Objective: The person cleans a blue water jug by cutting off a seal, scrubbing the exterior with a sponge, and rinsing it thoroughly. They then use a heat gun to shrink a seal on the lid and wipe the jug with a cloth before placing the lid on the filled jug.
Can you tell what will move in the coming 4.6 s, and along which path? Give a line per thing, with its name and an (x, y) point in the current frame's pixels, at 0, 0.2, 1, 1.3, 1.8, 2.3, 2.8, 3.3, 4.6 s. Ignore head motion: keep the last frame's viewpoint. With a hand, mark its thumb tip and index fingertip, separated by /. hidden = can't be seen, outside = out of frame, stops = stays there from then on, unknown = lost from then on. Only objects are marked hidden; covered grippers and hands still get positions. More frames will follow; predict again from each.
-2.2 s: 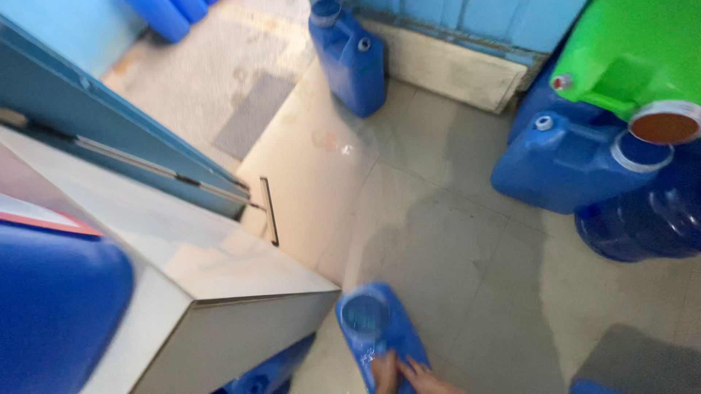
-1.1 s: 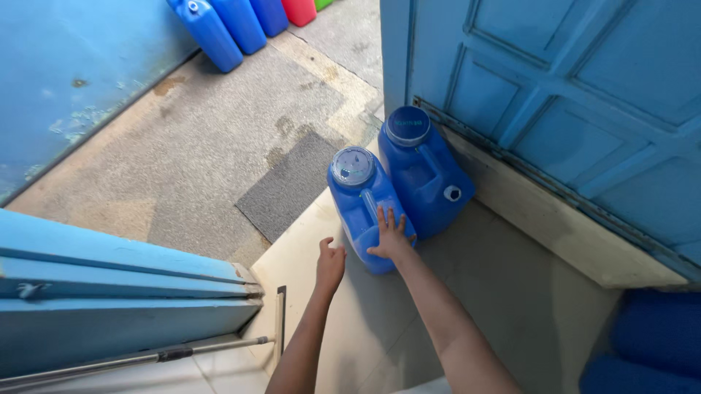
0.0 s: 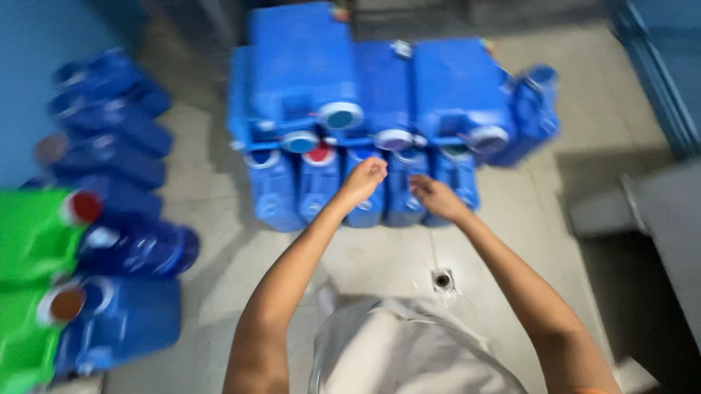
blue water jug with dark cap: (460, 93) (460, 93) (465, 90) (598, 47) (634, 134) (592, 167) (606, 186) stops
blue water jug with lettered lid: (531, 118) (531, 118) (531, 118) (531, 118) (534, 120) (525, 148) (605, 124) outside outside
round blue jug lid: (541, 77) (541, 77) (541, 77) (541, 77) (526, 102) (513, 130) (612, 83) outside outside
clear plastic lid seal: hidden (539, 90) (539, 90) (536, 97) (532, 108) (521, 138) (617, 103) outside outside
left hand: (388, 167)/(392, 163) (442, 162)/(448, 166) (467, 142)/(464, 135) (586, 80)/(569, 76) (541, 133)/(530, 132) (532, 156)/(517, 153) (594, 136)/(576, 137) outside outside
right hand: (412, 191)/(409, 180) (492, 214)/(491, 207) (486, 179)/(484, 174) (544, 112)/(569, 84) (624, 155)/(623, 147) (580, 178)/(583, 176) (680, 136)/(670, 125) outside outside

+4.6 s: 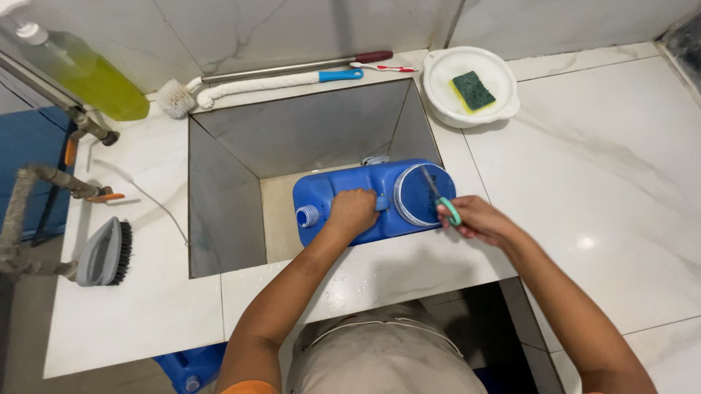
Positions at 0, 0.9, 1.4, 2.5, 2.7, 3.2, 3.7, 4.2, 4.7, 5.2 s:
blue water jug with lettered lid: (372, 202) (363, 201) (366, 198) (357, 191) (356, 189) (353, 187) (315, 162) (289, 155) (305, 149) (312, 152)
round blue jug lid: (423, 194) (419, 191) (418, 189) (411, 184) (408, 184) (407, 183) (351, 128) (244, 105) (250, 101) (265, 101)
scissors with mint-green handles: (440, 199) (438, 188) (427, 167) (413, 147) (402, 153) (385, 151) (379, 106) (372, 89) (366, 169) (375, 136)
clear plastic lid seal: (399, 199) (401, 197) (398, 194) (387, 201) (385, 203) (385, 203) (358, 178) (380, 140) hidden hidden
left hand: (374, 212)/(368, 202) (374, 205)/(370, 202) (372, 203)/(367, 200) (365, 206)/(356, 207) (359, 209)/(352, 207) (358, 210)/(351, 207) (318, 180)/(304, 179) (290, 161)/(292, 165) (308, 121)/(308, 126) (318, 136)/(318, 137)
right hand: (440, 209)/(444, 220) (454, 173)/(442, 201) (434, 154)/(434, 170) (411, 162)/(409, 153) (408, 166)/(407, 155) (408, 164)/(404, 154) (396, 120)/(399, 111) (382, 107)/(389, 99) (382, 167)/(378, 199) (370, 154)/(371, 162)

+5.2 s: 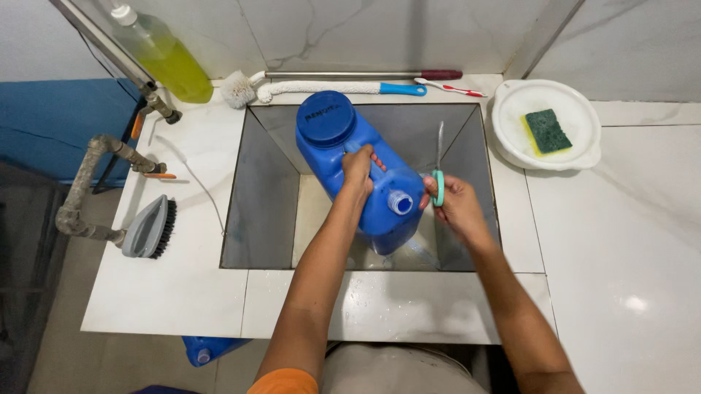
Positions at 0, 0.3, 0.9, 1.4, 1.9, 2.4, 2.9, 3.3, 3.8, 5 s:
blue water jug with lettered lid: (364, 178) (361, 176) (357, 184) (371, 187) (390, 185) (386, 197) (354, 187) (343, 186) (335, 195) (355, 195)
round blue jug lid: (325, 116) (326, 116) (328, 116) (393, 132) (436, 131) (432, 169) (355, 125) (305, 133) (291, 145) (379, 175)
scissors with mint-green handles: (438, 178) (410, 192) (489, 192) (535, 219) stops
yellow and green sponge: (545, 131) (545, 131) (545, 131) (536, 133) (400, 140) (399, 135) (364, 177) (332, 216) (341, 177) (417, 169)
left hand: (371, 149)/(371, 151) (374, 146)/(374, 148) (352, 167)/(351, 169) (364, 182)/(355, 175) (404, 174)/(386, 171) (402, 192)/(382, 188) (354, 170)/(338, 177) (315, 165)/(306, 178) (294, 181)/(290, 198) (335, 184)/(324, 185)
right hand: (423, 184)/(422, 192) (413, 200)/(417, 183) (485, 200)/(502, 189) (539, 133)/(548, 138) (401, 146)/(409, 121) (395, 147)/(404, 140) (370, 196)/(371, 177) (341, 241)/(332, 218) (353, 195)/(348, 177) (412, 162)/(404, 169)

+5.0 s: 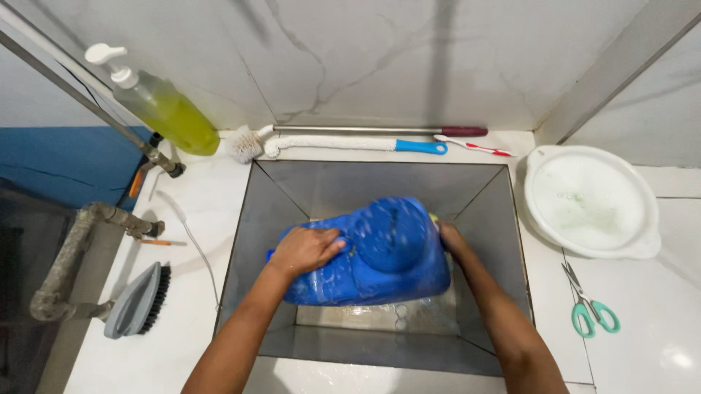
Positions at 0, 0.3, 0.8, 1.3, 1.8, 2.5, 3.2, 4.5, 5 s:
blue water jug with lettered lid: (364, 254) (377, 252) (358, 263) (353, 267) (336, 263) (341, 255) (381, 248) (382, 257) (399, 258)
round blue jug lid: (392, 232) (386, 260) (315, 288) (285, 295) (259, 293) (295, 296) (412, 215) (415, 198) (448, 221)
yellow and green sponge: (435, 222) (418, 228) (362, 209) (416, 209) (425, 233) (377, 246) (467, 199) (552, 216) (552, 216)
left hand: (342, 242)/(330, 241) (361, 206)/(349, 184) (361, 230)/(348, 208) (353, 248)/(344, 231) (311, 233)/(302, 226) (317, 217)/(301, 214) (364, 224)/(349, 196) (379, 220)/(365, 219) (170, 164)/(168, 172)
right hand: (428, 208)/(420, 215) (417, 227)/(407, 231) (363, 196)/(370, 190) (416, 196)/(410, 196) (416, 238)/(420, 234) (372, 261)/(381, 246) (472, 190)/(466, 178) (395, 179)/(397, 153) (416, 199)/(433, 177)

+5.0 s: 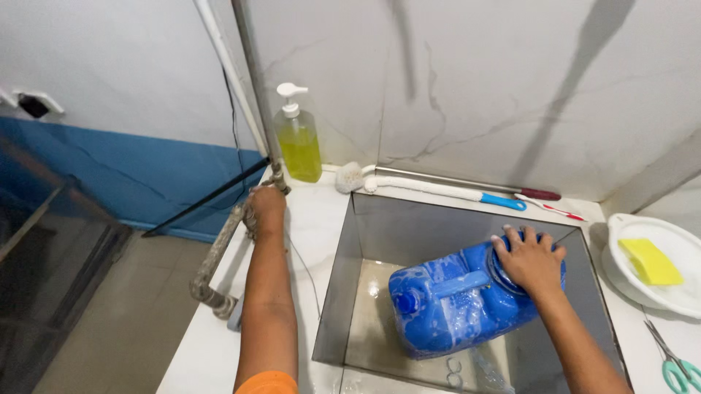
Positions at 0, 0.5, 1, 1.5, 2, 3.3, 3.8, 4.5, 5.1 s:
blue water jug with lettered lid: (471, 298) (461, 298) (430, 290) (429, 284) (465, 279) (409, 292) (431, 281) (448, 282) (458, 289)
round blue jug lid: (524, 266) (506, 255) (416, 221) (427, 220) (512, 233) (373, 233) (448, 233) (478, 231) (496, 237)
left hand: (270, 181)/(265, 187) (317, 174)/(293, 169) (403, 273)/(388, 266) (398, 258)/(385, 257) (454, 240)/(446, 222) (369, 272)/(361, 281) (417, 250)/(406, 232) (438, 232)/(435, 220) (457, 270)/(451, 259)
right hand: (495, 242)/(508, 226) (482, 238)/(493, 231) (426, 180)/(421, 185) (436, 186)/(429, 196) (434, 189)/(427, 195) (430, 207)/(426, 213) (417, 201)/(411, 201) (432, 179)/(426, 186) (457, 240)/(470, 212)

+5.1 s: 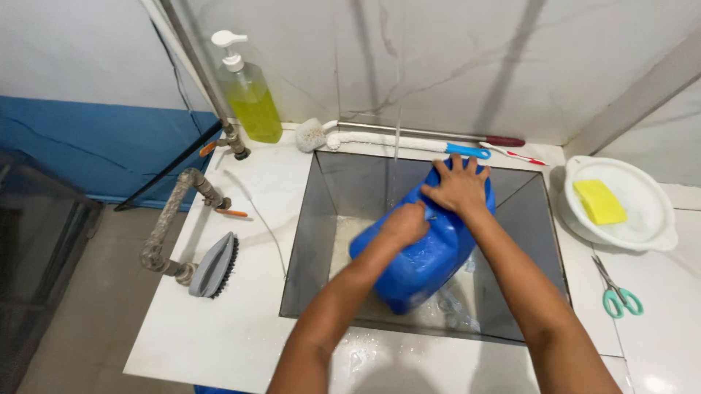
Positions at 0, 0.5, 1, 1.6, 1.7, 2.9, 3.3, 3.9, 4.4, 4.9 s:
blue water jug with lettered lid: (425, 239) (437, 246) (422, 249) (386, 270) (384, 275) (409, 236) (428, 239) (421, 246) (395, 238) (408, 229)
round blue jug lid: (460, 186) (488, 211) (473, 223) (368, 149) (368, 148) (283, 198) stops
left hand: (424, 220)/(419, 210) (442, 222)/(438, 215) (413, 228)/(415, 215) (370, 275)/(367, 263) (362, 283)/(361, 270) (401, 220)/(394, 211) (334, 164)/(331, 156) (278, 147)/(276, 145) (381, 209)/(365, 214) (392, 200)/(379, 185)
right hand: (422, 191)/(436, 162) (450, 185)/(458, 191) (465, 233)/(444, 190) (398, 126)/(395, 118) (399, 122)/(396, 113) (301, 190)/(317, 191) (430, 193)/(434, 175) (427, 196)/(433, 182) (401, 139)/(396, 145) (399, 140)/(394, 146)

